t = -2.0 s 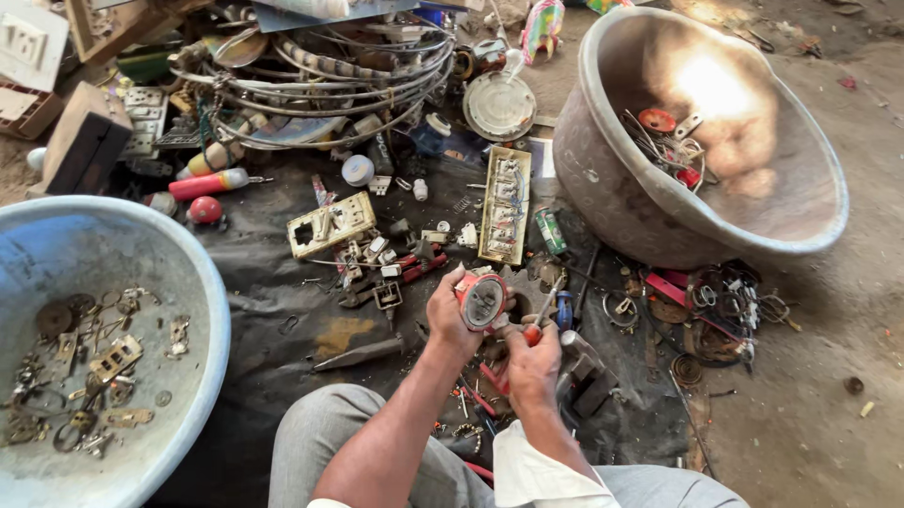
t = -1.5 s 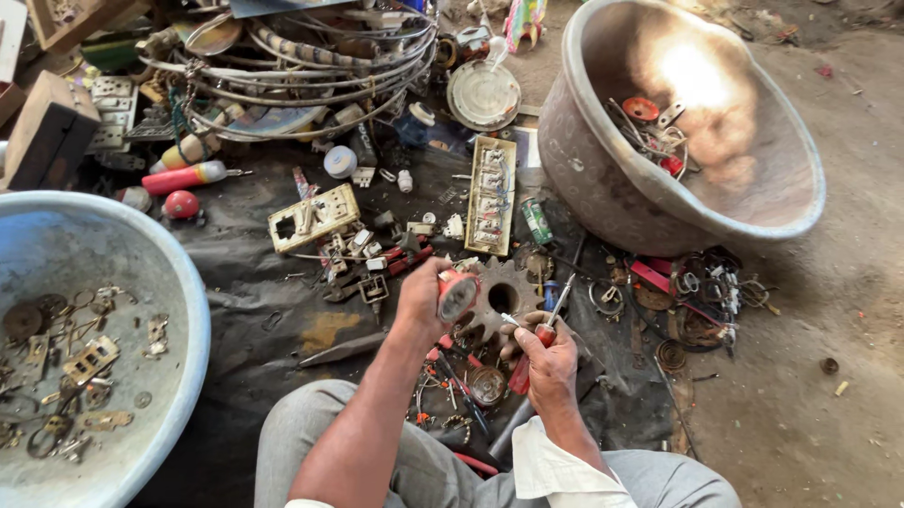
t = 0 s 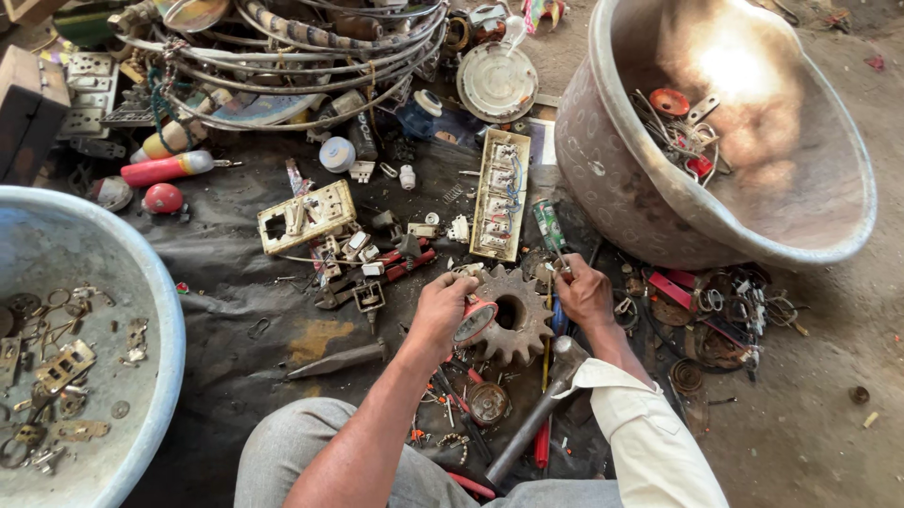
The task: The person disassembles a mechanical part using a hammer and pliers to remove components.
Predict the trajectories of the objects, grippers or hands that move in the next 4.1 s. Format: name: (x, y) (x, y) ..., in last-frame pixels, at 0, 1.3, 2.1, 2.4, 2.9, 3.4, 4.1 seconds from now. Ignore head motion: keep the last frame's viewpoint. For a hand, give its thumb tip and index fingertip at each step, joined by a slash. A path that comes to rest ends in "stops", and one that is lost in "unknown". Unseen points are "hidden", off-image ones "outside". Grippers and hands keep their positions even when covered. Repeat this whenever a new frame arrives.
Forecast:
red round bell-shaped housing: (475, 320) (474, 321) (471, 317) (478, 306) (475, 317) (465, 305) (498, 333)
red-handled screwdriver: (568, 268) (564, 268) (590, 268) (720, 292) (504, 385) (487, 395) (428, 435)
left hand: (474, 278)/(477, 283) (472, 280)/(475, 285) (466, 272)/(471, 280) (458, 266)/(484, 275) (465, 269)/(478, 285) (448, 266)/(468, 270) (478, 292)/(509, 312)
right hand: (556, 271)/(560, 264) (547, 273)/(554, 265) (558, 273)/(569, 263) (712, 246)/(719, 257) (496, 399)/(506, 360) (494, 426)/(497, 397) (502, 362)/(516, 333)

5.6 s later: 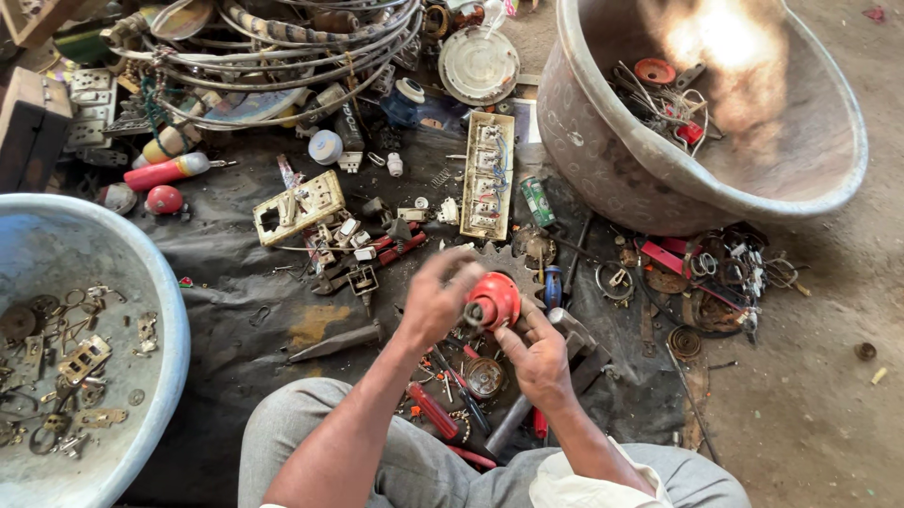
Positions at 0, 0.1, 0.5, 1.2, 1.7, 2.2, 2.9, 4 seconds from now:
red round bell-shaped housing: (493, 302) (493, 306) (489, 312) (486, 312) (434, 255) (444, 259) (457, 261) (454, 276)
black-handled screwdriver: (470, 404) (470, 404) (470, 404) (470, 404) (476, 367) (527, 331) (513, 338) (507, 350)
left hand: (480, 275)/(476, 261) (494, 291)/(485, 276) (480, 275)/(474, 287) (463, 262)/(469, 298) (415, 229)/(429, 227) (423, 246)/(442, 229) (444, 255)/(447, 226) (447, 275)/(454, 247)
right hand: (500, 331)/(505, 294) (498, 333)/(506, 292) (504, 348)/(496, 294) (504, 346)/(499, 294) (471, 385)/(479, 371) (532, 361)/(521, 327) (514, 351)/(509, 330) (503, 358)/(509, 337)

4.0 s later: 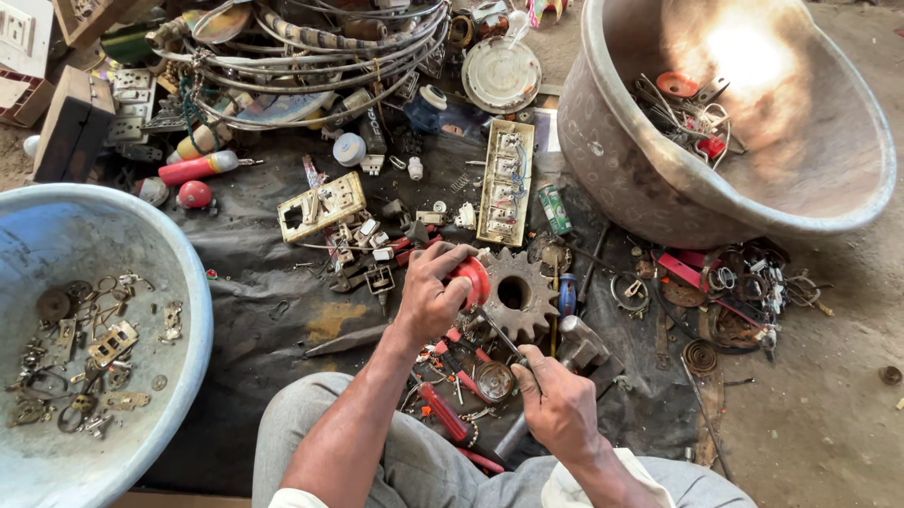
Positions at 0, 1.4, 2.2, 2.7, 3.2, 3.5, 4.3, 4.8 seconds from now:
red round bell-shaped housing: (470, 282) (482, 283) (478, 294) (474, 301) (477, 288) (500, 314) (456, 281) (469, 295)
black-handled screwdriver: (520, 357) (523, 353) (510, 362) (511, 362) (513, 354) (503, 360) (511, 355) (531, 336)
left hand: (463, 280)/(471, 254) (471, 273)/(480, 253) (473, 293)/(478, 271) (471, 287)/(474, 275) (469, 274)/(477, 258) (482, 305)/(488, 287) (435, 250)/(455, 260) (453, 257)/(477, 279)
right hand: (516, 365)/(523, 344) (527, 368)/(516, 357) (510, 382)/(517, 359) (502, 372)/(506, 343) (512, 373)/(514, 349) (499, 380)/(498, 354) (513, 367)/(505, 347) (524, 351)/(527, 326)

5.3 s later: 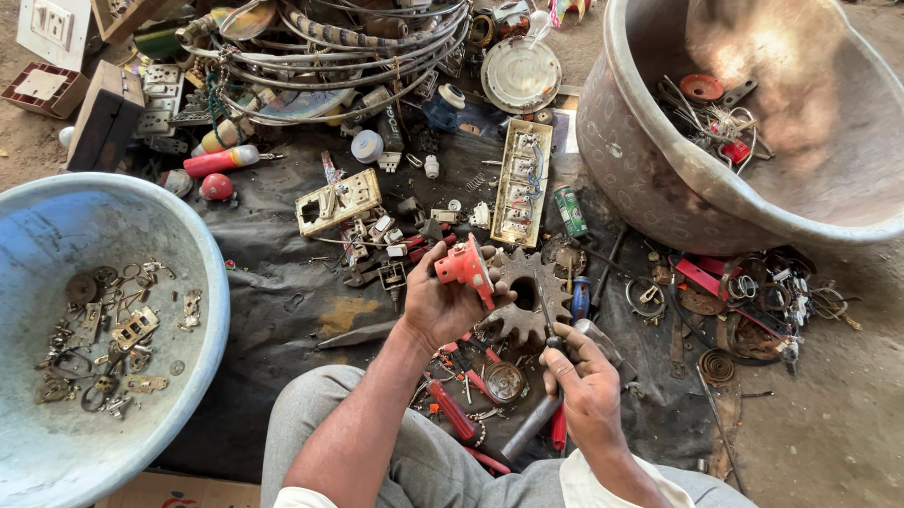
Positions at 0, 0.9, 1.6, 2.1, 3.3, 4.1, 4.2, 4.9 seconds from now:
red round bell-shaped housing: (466, 268) (471, 306) (472, 307) (470, 306) (473, 285) (528, 328) (529, 328) (503, 295)
black-handled screwdriver: (552, 337) (523, 347) (519, 358) (514, 370) (527, 370) hidden hidden (543, 342)
left hand: (441, 241)/(489, 248) (454, 266)/(467, 297) (469, 262)/(473, 302) (477, 256)/(477, 285) (467, 242)/(489, 284) (520, 282)/(551, 335) (521, 282)/(551, 333) (494, 297)/(482, 284)
right hand: (553, 354)/(552, 328) (523, 360)/(528, 331) (521, 369)/(528, 339) (528, 384)/(534, 355) (521, 377)/(534, 352) (549, 324)/(548, 309) (549, 323)/(549, 308) (533, 340)/(541, 315)

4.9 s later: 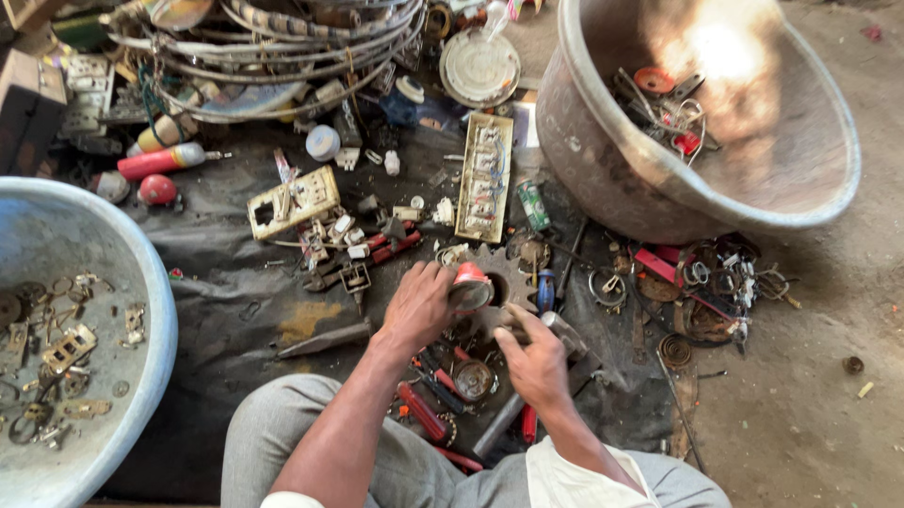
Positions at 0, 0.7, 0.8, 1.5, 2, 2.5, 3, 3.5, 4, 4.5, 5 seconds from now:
red round bell-shaped housing: (470, 288) (443, 288) (440, 289) (457, 288) (442, 255) (446, 268) (451, 274) (449, 270) (454, 276) (455, 272) (427, 248)
black-handled screwdriver: (511, 333) (505, 365) (484, 371) (453, 388) (424, 404) stops
pliers with red and black handles: (441, 364) (441, 364) (441, 364) (416, 363) (479, 358) (465, 370) (476, 384) (466, 378) (478, 378) (483, 363) (448, 371)
left hand: (461, 290)/(449, 278) (418, 304)/(422, 291) (418, 305)/(420, 290) (452, 283)/(464, 258) (439, 253)/(447, 224) (447, 267)/(460, 242) (451, 267)/(466, 245) (445, 260)/(461, 242) (457, 267)/(468, 245) (446, 267)/(460, 240) (412, 253)/(431, 231)
right hand: (501, 331)/(508, 306) (492, 366)/(506, 365) (473, 376)/(478, 368) (436, 378)/(451, 365) (514, 410)/(499, 394) (513, 417)/(485, 407) (519, 442)/(479, 393) (518, 443)/(474, 415) (532, 444)/(493, 425) (521, 424)/(494, 405) (457, 406)/(458, 383)

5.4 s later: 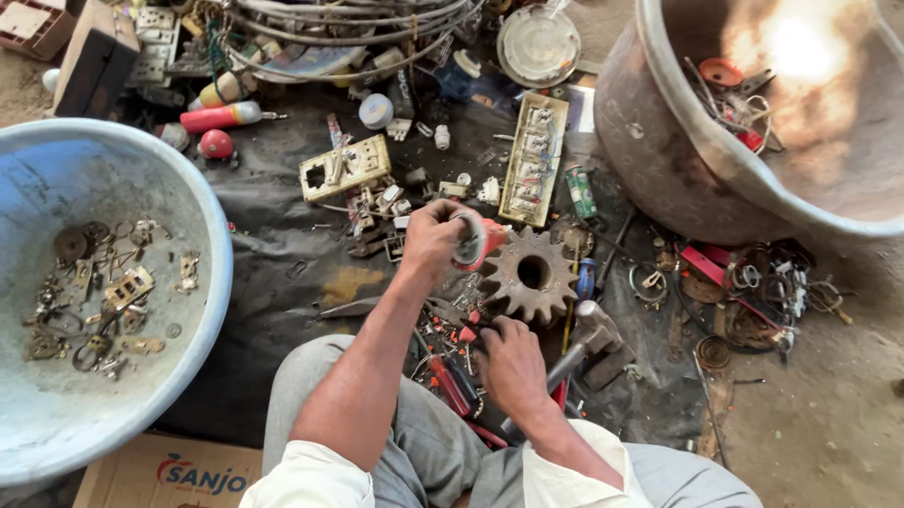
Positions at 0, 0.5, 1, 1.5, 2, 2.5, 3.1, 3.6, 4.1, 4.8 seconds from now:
red round bell-shaped housing: (476, 240) (475, 239) (512, 311) (462, 250) (451, 250) (466, 252) (473, 250) stops
red-handled screwdriver: (445, 380) (445, 380) (445, 380) (445, 380) (455, 367) (520, 331) (520, 332) stops
black-handled screwdriver: (462, 380) (457, 371) (543, 332) (513, 321) (496, 342) (478, 362) stops
left hand: (461, 222)/(469, 218) (464, 229)/(466, 212) (513, 281)/(516, 276) (450, 222)/(455, 216) (438, 213)/(453, 216) (456, 226)/(464, 217) (470, 236)/(472, 221) (467, 240)/(474, 229) stops
right hand: (478, 354)/(485, 330) (455, 380)/(468, 370) (504, 324)/(523, 315) (500, 325)/(504, 317) (465, 387)/(476, 384) (524, 355)/(528, 326) (524, 354)/(525, 327) (516, 358)/(524, 328) (522, 356)/(509, 340) (513, 356)/(519, 326)

